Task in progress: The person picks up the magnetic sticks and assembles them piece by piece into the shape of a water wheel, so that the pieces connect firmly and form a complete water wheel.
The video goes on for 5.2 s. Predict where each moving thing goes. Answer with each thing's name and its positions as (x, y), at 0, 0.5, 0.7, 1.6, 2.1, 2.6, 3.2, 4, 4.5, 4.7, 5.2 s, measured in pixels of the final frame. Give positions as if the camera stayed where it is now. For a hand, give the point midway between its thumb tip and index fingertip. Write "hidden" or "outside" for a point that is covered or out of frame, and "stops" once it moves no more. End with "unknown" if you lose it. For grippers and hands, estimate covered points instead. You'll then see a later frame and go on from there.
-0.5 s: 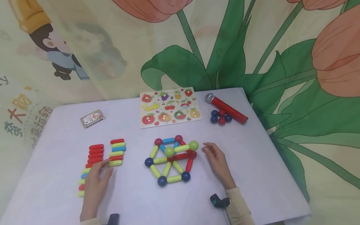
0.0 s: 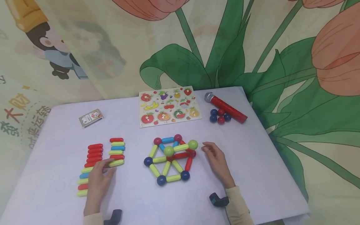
yellow-green magnetic stick: (116, 163) (131, 157) (150, 152) (176, 162) (186, 144) (183, 143) stops
red magnetic stick: (116, 157) (116, 157) (116, 157) (116, 157) (117, 158) (117, 158) (123, 157) (195, 147) stops
left hand: (112, 165) (129, 159) (147, 155) (172, 165) (133, 154) (118, 159) (122, 159) (153, 157) (120, 156) stops
right hand: (203, 147) (191, 165) (183, 177) (180, 160) (190, 143) (188, 141) (200, 147) (195, 146) (193, 144) (192, 145) (191, 146)

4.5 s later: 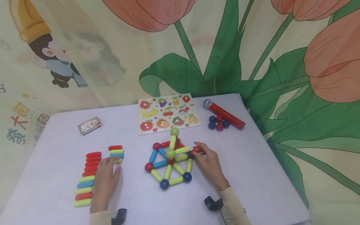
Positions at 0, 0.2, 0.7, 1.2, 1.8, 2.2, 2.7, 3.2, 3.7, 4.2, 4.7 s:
yellow-green magnetic stick: (182, 150) (182, 150) (182, 150) (182, 150) (183, 151) (183, 150) (183, 151) (178, 138) stops
yellow-green magnetic stick: (116, 161) (117, 162) (117, 164) (117, 164) (117, 164) (117, 164) (117, 164) (117, 164) (118, 163) (144, 164) (141, 162)
red magnetic ball: (219, 127) (219, 127) (219, 127) (218, 127) (217, 130) (201, 140) (195, 148) (194, 148) (181, 128) stops
left hand: (119, 163) (116, 164) (117, 165) (139, 158) (178, 155) (178, 155) (178, 154) (152, 151) (113, 168) (135, 163) (141, 164)
right hand: (193, 150) (192, 151) (190, 152) (214, 132) (215, 130) (201, 140) (194, 147) (196, 147) (188, 173) (182, 177) (182, 177)

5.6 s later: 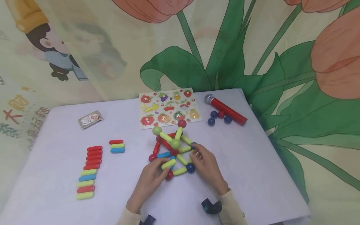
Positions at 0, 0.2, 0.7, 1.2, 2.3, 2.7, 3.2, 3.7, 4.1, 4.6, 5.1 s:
yellow-green magnetic stick: (168, 164) (178, 162) (192, 140) (187, 141) stops
light blue magnetic stick: (118, 151) (118, 151) (118, 151) (121, 151) (198, 150) (199, 143) (199, 143) (196, 142) stops
dark blue magnetic ball: (211, 122) (211, 122) (211, 122) (211, 122) (211, 122) (211, 122) (211, 122) (211, 122) (206, 126) (198, 135) (198, 138)
left hand: (171, 166) (178, 164) (136, 152) (119, 153) (174, 164) (171, 159) (183, 146) stops
right hand: (189, 152) (179, 158) (193, 138) (190, 138) (195, 148) (195, 139) (193, 141) (208, 125) (203, 127) (196, 133) (194, 136)

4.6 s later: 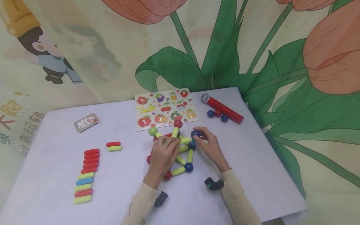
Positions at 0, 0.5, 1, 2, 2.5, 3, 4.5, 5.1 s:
yellow-green magnetic stick: (185, 141) (185, 141) (180, 136) stops
dark blue magnetic ball: (195, 134) (195, 137) (188, 131) stops
yellow-green magnetic stick: (114, 148) (114, 148) (118, 148) (154, 155) (159, 155) (163, 150) stops
red magnetic stick: (113, 144) (113, 144) (113, 144) (113, 144) (113, 144) (113, 144) (114, 143) (151, 159)
left hand: (179, 144) (179, 144) (124, 145) (150, 156) (157, 159) (161, 153) (114, 144) (149, 160)
right hand: (193, 133) (191, 136) (194, 155) (188, 167) (192, 158) stops

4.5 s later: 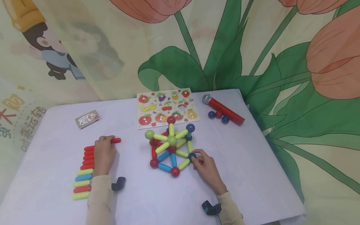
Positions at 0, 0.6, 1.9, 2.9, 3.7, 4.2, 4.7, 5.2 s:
red magnetic stick: (115, 141) (151, 157) (153, 160) (153, 163) (153, 163) (157, 167) stops
dark blue magnetic ball: (212, 115) (212, 115) (210, 131) (151, 156) (155, 161) stops
yellow-green magnetic stick: (81, 196) (81, 196) (81, 196) (81, 196) (81, 196) (81, 196) (83, 196) (117, 165)
left hand: (114, 142) (149, 159) (154, 163) (154, 162) (155, 165) (131, 169) (81, 196) (115, 166)
right hand: (191, 156) (191, 156) (206, 131) (164, 154) (173, 176) (177, 173) stops

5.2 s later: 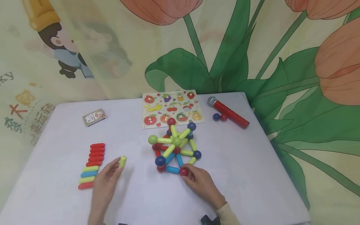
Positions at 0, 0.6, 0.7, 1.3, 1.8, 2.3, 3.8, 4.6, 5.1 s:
magnetic stick wheel structure: (177, 150) (176, 150) (177, 150) (177, 150) (177, 150) (176, 150) (176, 150) (178, 165) (178, 166)
yellow-green magnetic stick: (122, 162) (153, 150) (154, 151) (157, 150) stops
red magnetic stick: (85, 186) (85, 186) (85, 186) (85, 186) (85, 186) (85, 186) (100, 174) (148, 140) (161, 141)
left hand: (120, 163) (151, 149) (153, 150) (156, 149) (157, 158) (164, 160) (103, 175) (147, 141) (160, 141)
right hand: (180, 174) (180, 174) (180, 174) (180, 174) (180, 174) (179, 174) (180, 173) (182, 194) (183, 195)

